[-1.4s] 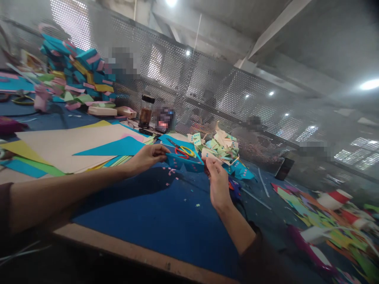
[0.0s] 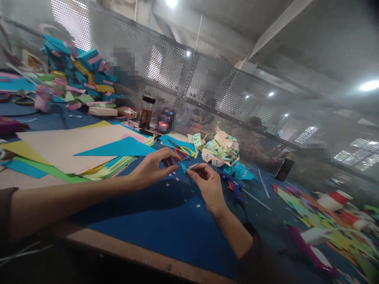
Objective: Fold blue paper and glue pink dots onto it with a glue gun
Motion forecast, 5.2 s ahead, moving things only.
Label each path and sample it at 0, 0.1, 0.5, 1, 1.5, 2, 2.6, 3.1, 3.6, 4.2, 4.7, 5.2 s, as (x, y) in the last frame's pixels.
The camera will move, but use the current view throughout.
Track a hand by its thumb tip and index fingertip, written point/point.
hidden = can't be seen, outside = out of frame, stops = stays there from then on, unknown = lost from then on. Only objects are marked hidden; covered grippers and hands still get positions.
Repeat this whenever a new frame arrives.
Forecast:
blue paper glasses with pink dots: (184, 168) (185, 169) (187, 167) (189, 161) (188, 160) (189, 160) (190, 161) stops
left hand: (179, 166)/(180, 162) (184, 172)/(185, 166) (186, 172)/(187, 170) (186, 172)/(187, 171) (186, 173)/(187, 174) stops

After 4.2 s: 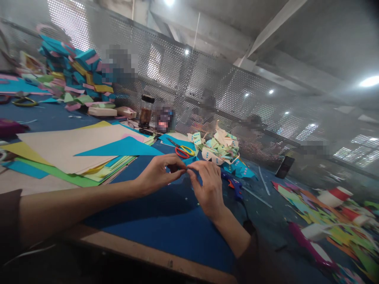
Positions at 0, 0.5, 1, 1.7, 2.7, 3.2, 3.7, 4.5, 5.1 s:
right hand: (190, 172)/(188, 168) (192, 169)/(190, 174) (189, 173)/(187, 170) (188, 172)/(188, 170) (190, 170)/(189, 173) (188, 170)/(187, 176) (186, 171)/(185, 178) (185, 171)/(188, 173) (184, 172)/(185, 172)

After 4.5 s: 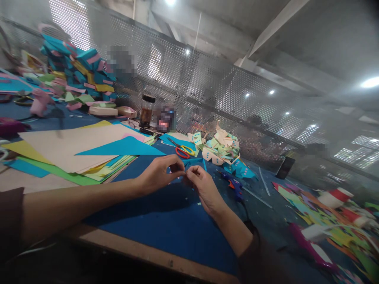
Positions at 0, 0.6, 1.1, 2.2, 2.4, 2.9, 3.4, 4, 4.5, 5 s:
blue paper glasses with pink dots: (192, 163) (191, 160) (192, 158) (186, 160) (184, 160) (185, 162) (186, 165) (186, 165) (187, 169) (189, 174)
left hand: (185, 172)/(183, 172) (184, 170)/(182, 170) (184, 169)/(185, 170) (182, 168)/(185, 169) (181, 167)/(184, 168) (181, 168)/(185, 169) (180, 166)/(184, 167) (181, 167)/(185, 169) (184, 173)/(187, 175) (185, 187)/(191, 189)
right hand: (186, 171)/(188, 173) (185, 172)/(185, 172) (190, 171)/(188, 172) (193, 170)/(191, 172) (194, 169)/(191, 172) (195, 169)/(192, 172) (197, 166)/(192, 170) (194, 167)/(194, 172) (202, 162)/(202, 160) (203, 162)/(201, 162)

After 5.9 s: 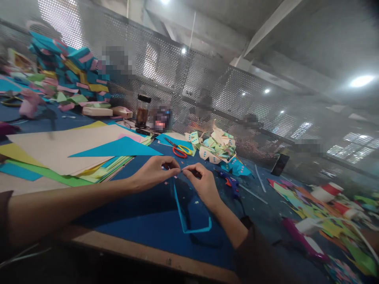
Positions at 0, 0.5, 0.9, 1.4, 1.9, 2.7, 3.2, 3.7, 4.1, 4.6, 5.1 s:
blue paper glasses with pink dots: (181, 216) (172, 221) (170, 220) (173, 217) (172, 217) (163, 220) (164, 219) (165, 217) (159, 217) stops

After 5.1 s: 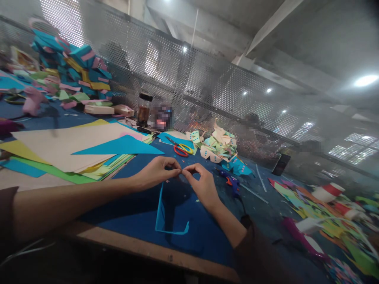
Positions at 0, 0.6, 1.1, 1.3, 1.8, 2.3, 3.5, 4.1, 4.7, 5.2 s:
blue paper glasses with pink dots: (160, 217) (161, 218) (165, 219) (165, 219) (165, 219) (169, 216) (174, 205) (171, 172) (167, 167) (170, 166)
left hand: (182, 172)/(181, 175) (182, 171)/(181, 174) (182, 172)/(181, 174) (182, 171)/(181, 174) (183, 171)/(181, 174) (182, 169)/(181, 175) (181, 164)/(179, 168) (169, 146)/(166, 151) (166, 144)/(163, 149) (165, 143)/(162, 147)
right hand: (184, 171)/(184, 173) (186, 169)/(185, 173) (186, 170)/(185, 173) (186, 170)/(184, 171) (187, 169)/(186, 174) (187, 168)/(186, 174) (194, 162)/(189, 167) (195, 161)/(189, 165) (192, 166)/(188, 161) (193, 165)/(190, 166)

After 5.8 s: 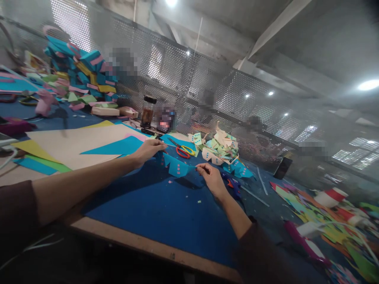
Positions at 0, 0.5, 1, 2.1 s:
blue paper glasses with pink dots: (177, 166) (179, 169) (178, 170) (176, 158)

